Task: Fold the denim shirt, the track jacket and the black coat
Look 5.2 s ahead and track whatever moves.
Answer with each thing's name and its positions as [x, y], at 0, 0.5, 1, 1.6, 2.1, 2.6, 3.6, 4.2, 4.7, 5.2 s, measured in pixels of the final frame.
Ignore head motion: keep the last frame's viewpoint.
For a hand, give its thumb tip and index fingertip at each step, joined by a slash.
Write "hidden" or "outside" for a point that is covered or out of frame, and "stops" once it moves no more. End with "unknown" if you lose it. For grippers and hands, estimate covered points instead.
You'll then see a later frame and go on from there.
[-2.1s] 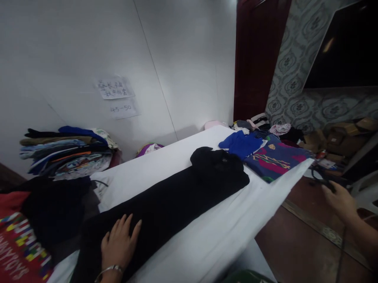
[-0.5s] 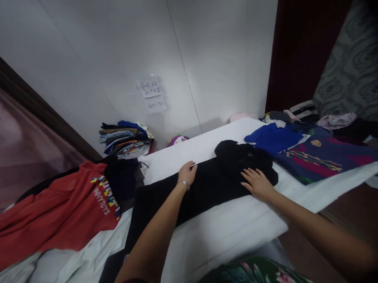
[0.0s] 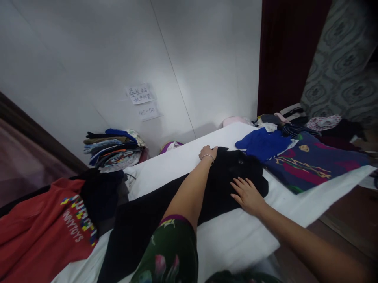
black coat: [188, 198] [201, 193] [197, 198] [195, 199] [190, 199] [190, 203] [188, 207] [192, 205] [196, 203] [193, 201]
left hand: [216, 147]/[210, 148] [204, 146]/[202, 148] [174, 209]/[178, 215] [159, 209]/[162, 195] [146, 164]/[151, 158] [133, 181]/[138, 174] [131, 186]/[132, 175] [122, 226]/[131, 224] [131, 247]/[140, 245] [166, 220]/[167, 206]
right hand: [232, 195]/[229, 183] [232, 195]/[229, 182] [237, 191]/[235, 174] [239, 189]/[240, 172] [240, 186]/[240, 172] [241, 184]/[242, 180] [240, 187]/[237, 181] [217, 213]/[213, 202] [232, 224]/[223, 215] [229, 208]/[221, 192]

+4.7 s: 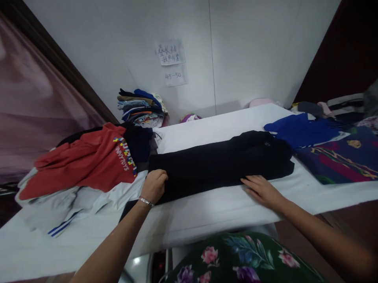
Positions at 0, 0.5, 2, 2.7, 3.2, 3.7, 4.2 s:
left hand: [163, 182]/[169, 183] [192, 171]/[192, 162] unknown
right hand: [248, 189]/[240, 181] [249, 176]/[245, 162] [273, 160]/[275, 153] [240, 148]/[240, 147] [240, 140]/[241, 142] [248, 136]/[251, 133] [239, 138]/[239, 134]

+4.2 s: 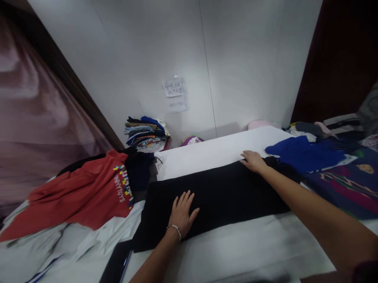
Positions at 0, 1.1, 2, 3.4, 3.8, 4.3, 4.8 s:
left hand: [197, 208]/[194, 194] [187, 193]/[181, 184] [193, 190]/[187, 183] [175, 191]/[166, 186] [181, 189]/[174, 183] [197, 197]/[192, 187] [197, 197]/[192, 188]
right hand: [242, 162]/[241, 157] [228, 205]/[221, 190] [212, 207]/[208, 191] [216, 194]/[215, 182] [212, 212]/[210, 195] [279, 192]/[277, 181] [284, 185]/[287, 177]

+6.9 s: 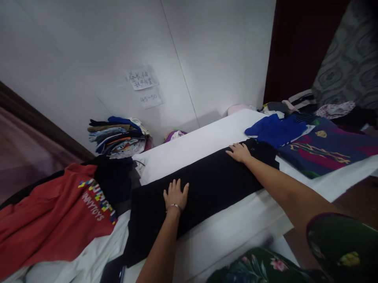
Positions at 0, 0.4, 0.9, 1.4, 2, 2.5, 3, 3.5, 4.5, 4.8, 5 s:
black coat: [204, 185] [203, 186] [212, 186] [221, 181] [223, 182] [219, 186] stops
left hand: [187, 184]/[180, 179] [187, 184]/[180, 180] [189, 184]/[182, 180] [179, 192]/[173, 186] [128, 213]/[129, 212] [137, 269]/[140, 264] [152, 256]/[153, 251] [150, 255]/[153, 255] [134, 267]/[137, 266] outside/[119, 280] [130, 270]/[135, 267]
right hand: [226, 151]/[229, 147] [212, 152]/[215, 147] [199, 177]/[200, 168] [197, 190]/[196, 178] stops

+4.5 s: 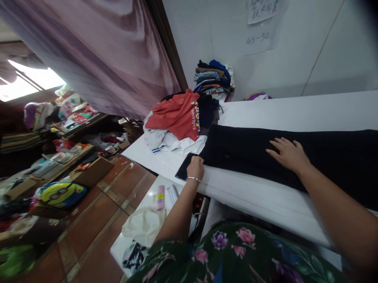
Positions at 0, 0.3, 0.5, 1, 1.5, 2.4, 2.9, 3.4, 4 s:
black coat: [300, 160] [299, 160] [299, 161] [300, 160] [301, 160] [309, 160] [299, 159] [290, 156] [272, 150]
left hand: [202, 160]/[203, 162] [192, 159]/[194, 160] [199, 160]/[201, 161] [202, 157]/[202, 160] [190, 151]/[190, 151] [221, 139]/[211, 135] [226, 138]/[221, 144] [218, 145]/[216, 142] [243, 148]/[239, 139]

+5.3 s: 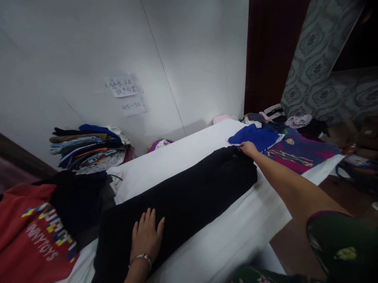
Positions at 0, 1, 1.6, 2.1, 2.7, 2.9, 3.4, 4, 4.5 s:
black coat: [183, 201] [182, 203] [181, 202] [188, 204] [193, 201] [193, 200] [194, 200] [191, 201] [191, 201]
right hand: [241, 148]/[238, 148] [242, 147]/[242, 149] [281, 141]/[281, 145] unknown

